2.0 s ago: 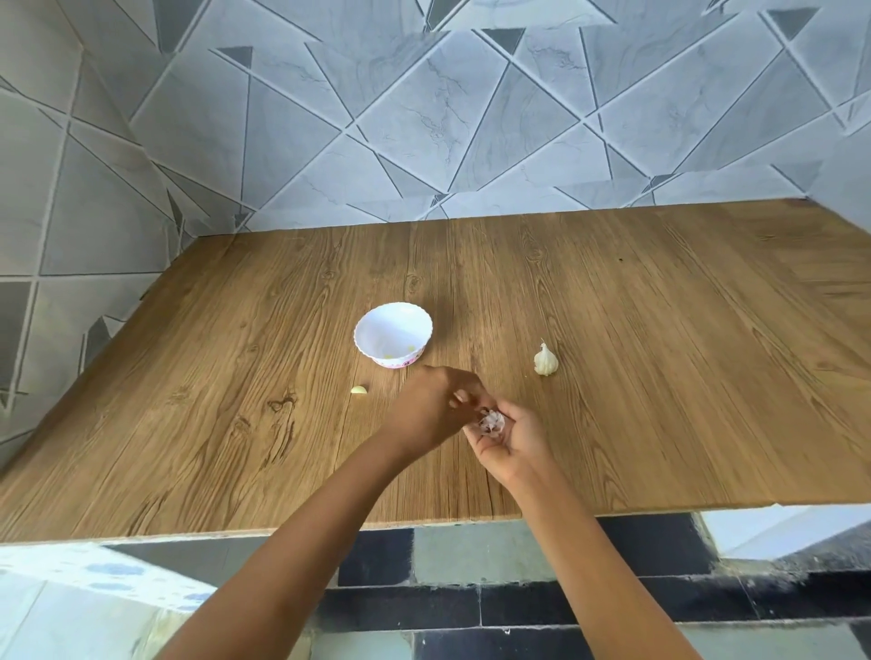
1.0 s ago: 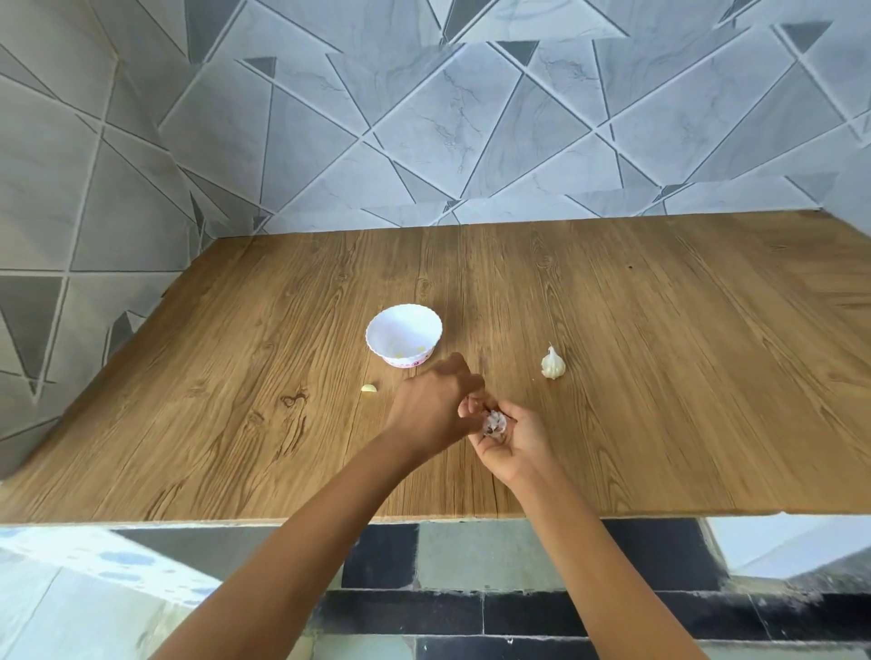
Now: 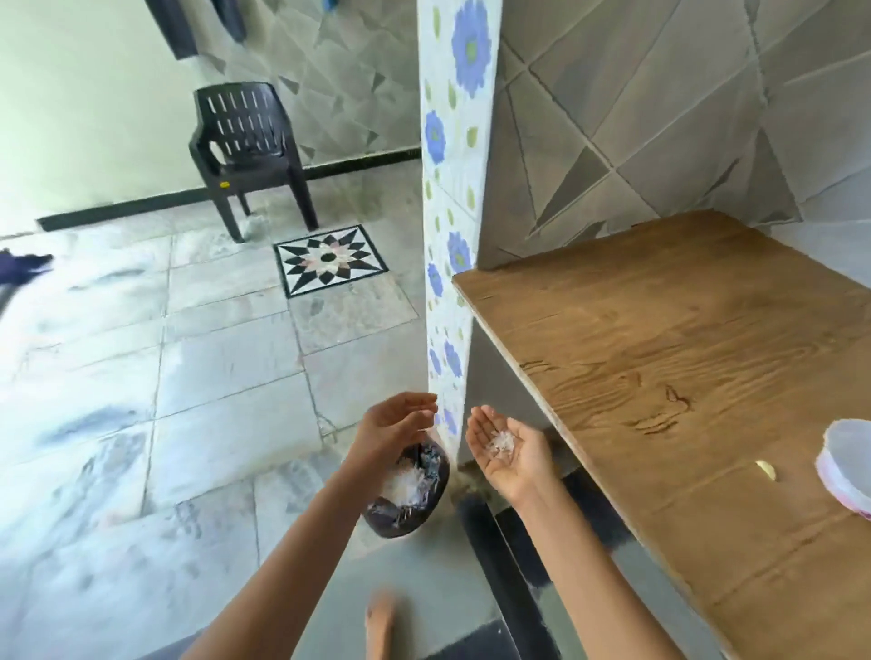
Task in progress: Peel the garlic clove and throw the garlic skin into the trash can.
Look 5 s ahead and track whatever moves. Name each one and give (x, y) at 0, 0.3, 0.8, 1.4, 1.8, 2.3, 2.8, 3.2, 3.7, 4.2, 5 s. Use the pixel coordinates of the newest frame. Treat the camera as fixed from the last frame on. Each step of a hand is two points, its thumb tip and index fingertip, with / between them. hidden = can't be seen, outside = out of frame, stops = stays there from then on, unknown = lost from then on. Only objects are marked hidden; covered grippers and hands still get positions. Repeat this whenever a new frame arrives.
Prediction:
papery garlic skins: (502, 444) (426, 405) hidden hidden hidden hidden hidden hidden hidden hidden hidden
small garlic clove: (766, 469) (766, 469) (766, 469) (766, 469) (766, 469) (766, 469) (766, 469) (766, 469) (766, 469) outside (862, 494)
left hand: (430, 419)/(437, 405) (373, 396)/(380, 391) (389, 459)/(396, 453) (404, 466)/(403, 464) (400, 470)/(403, 473) (394, 460)/(390, 453) (383, 446)/(383, 439) (410, 361)/(415, 348) (756, 471)/(783, 466) outside outside
right hand: (501, 421)/(482, 413) (427, 393)/(412, 386) (423, 439)/(413, 450) (425, 451)/(415, 459) (420, 446)/(411, 447) (422, 439)/(414, 449) (409, 426)/(413, 425) (447, 370)/(461, 358) outside outside outside

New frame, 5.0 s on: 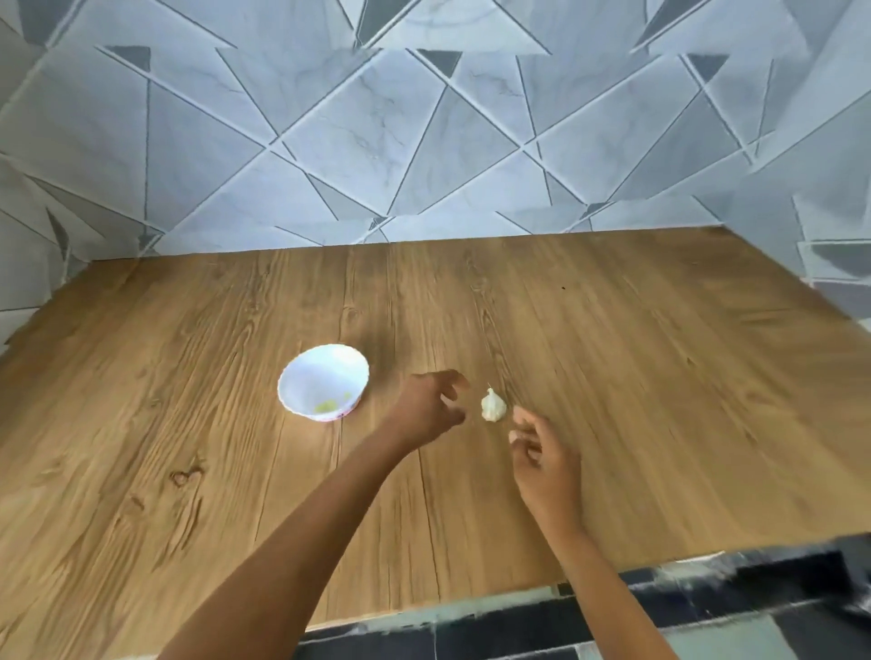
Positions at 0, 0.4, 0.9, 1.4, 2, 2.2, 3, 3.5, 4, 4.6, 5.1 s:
small garlic clove: hidden hidden hidden (466, 400) (420, 457) (415, 486) (409, 495) (415, 488) (413, 474) stops
left hand: (462, 415)/(465, 388) (503, 416)/(493, 391) (503, 412)/(503, 395) (464, 408)/(465, 408) (418, 460)/(423, 449) (415, 488)/(416, 481) (407, 498)/(400, 487) (411, 491)/(407, 487) (404, 469)/(407, 468) (402, 472)/(406, 475) (407, 479)/(412, 472)
right hand: (512, 440)/(512, 410) (510, 402)/(502, 388) (501, 393)/(493, 396) (486, 387)/(485, 389) (497, 421)/(503, 396) (448, 491)/(443, 463) (448, 493)/(452, 462) (436, 488)/(429, 469) (416, 483)/(416, 477) (413, 487)/(407, 481) (421, 479)/(417, 487)

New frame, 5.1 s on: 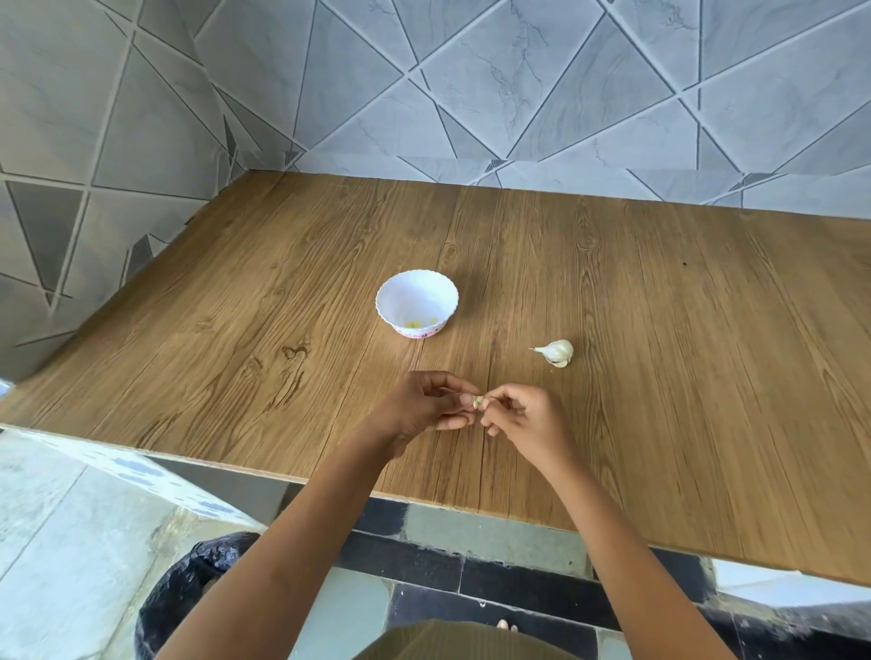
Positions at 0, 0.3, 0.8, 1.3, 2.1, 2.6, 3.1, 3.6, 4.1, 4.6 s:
small garlic clove: (478, 403) (482, 405) (478, 395) (473, 394) (358, 378) (457, 395) (482, 398) stops
left hand: (472, 400)/(479, 396) (478, 401)/(481, 396) (470, 395)/(475, 395) (460, 389)/(462, 390) (356, 378)/(356, 382) (451, 398)/(459, 396) (476, 392)/(483, 388) (469, 394)/(475, 383) (475, 398)/(475, 403) (470, 394)/(474, 404)
right hand: (484, 405)/(480, 410) (485, 402)/(481, 410) (482, 398)/(474, 402) (477, 396)/(470, 394) (402, 369)/(395, 367) (459, 404)/(457, 389) (487, 388)/(485, 399) (489, 393)/(496, 401) (480, 405)/(478, 406) (482, 402)/(475, 397)

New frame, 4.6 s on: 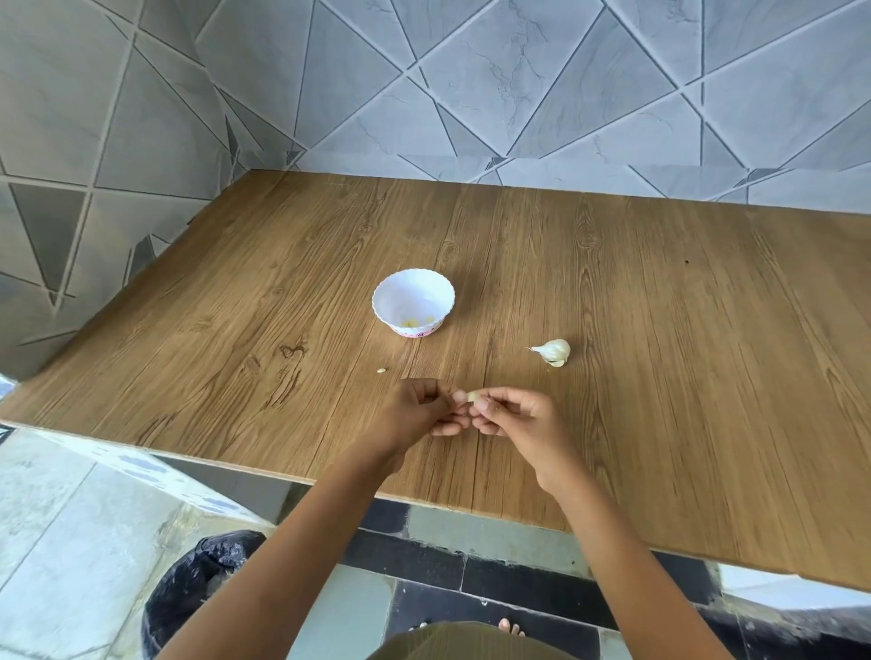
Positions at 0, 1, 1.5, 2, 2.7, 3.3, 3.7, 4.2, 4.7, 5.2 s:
small garlic clove: (471, 397) (472, 392) (465, 378) (468, 389) (455, 385) (461, 392) (456, 385) (446, 386) (444, 388) (371, 360)
left hand: (464, 393)/(468, 404) (474, 395)/(479, 384) (463, 386)/(465, 380) (462, 394)/(467, 390) (453, 387)/(455, 377) (454, 391)/(459, 384) (448, 387)/(457, 377) (442, 391)/(448, 373) (439, 387)/(439, 367) (360, 364)/(372, 354)
right hand: (476, 402)/(469, 397) (477, 394)/(472, 401) (475, 382)/(475, 380) (469, 390)/(471, 397) (463, 390)/(460, 388) (462, 392)/(462, 405) (467, 385)/(463, 394) (472, 398)/(464, 394) (472, 392)/(468, 385) (470, 416)/(489, 389)

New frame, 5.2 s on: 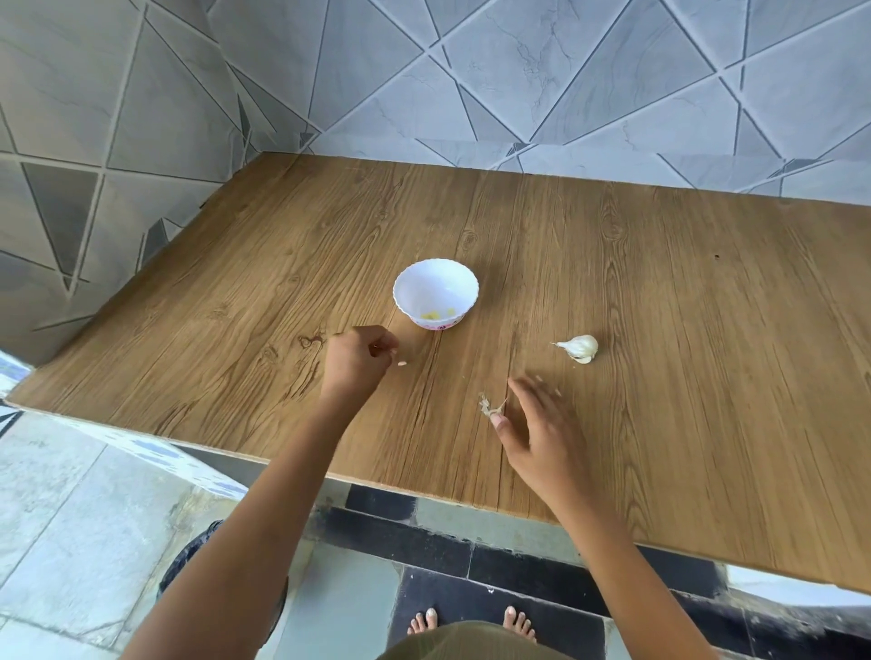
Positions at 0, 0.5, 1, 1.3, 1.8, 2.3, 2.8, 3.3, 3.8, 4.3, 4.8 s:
papery garlic skins: (489, 407) (489, 407) (510, 427) (523, 400) (554, 407) (587, 416) (582, 416) (540, 406) (371, 462) (101, 556) (190, 556)
left hand: (381, 356)/(394, 346) (437, 379)/(461, 373) (491, 421)/(503, 420) (498, 397)/(515, 399) (546, 400)/(552, 398) (457, 375)/(481, 371) (484, 370)/(496, 367) (487, 376)/(503, 368) (266, 501)/(277, 484) (40, 619)/(45, 601) (172, 594)/(179, 582)
right hand: (495, 413)/(513, 385) (519, 430)/(536, 389) (546, 416)/(550, 383) (565, 378)/(543, 368) (537, 378)/(539, 372) (574, 371)/(550, 361) (569, 373)/(540, 364) (531, 361)/(506, 354) (359, 415)/(323, 421) (113, 523)/(82, 537) (197, 544)/(193, 558)

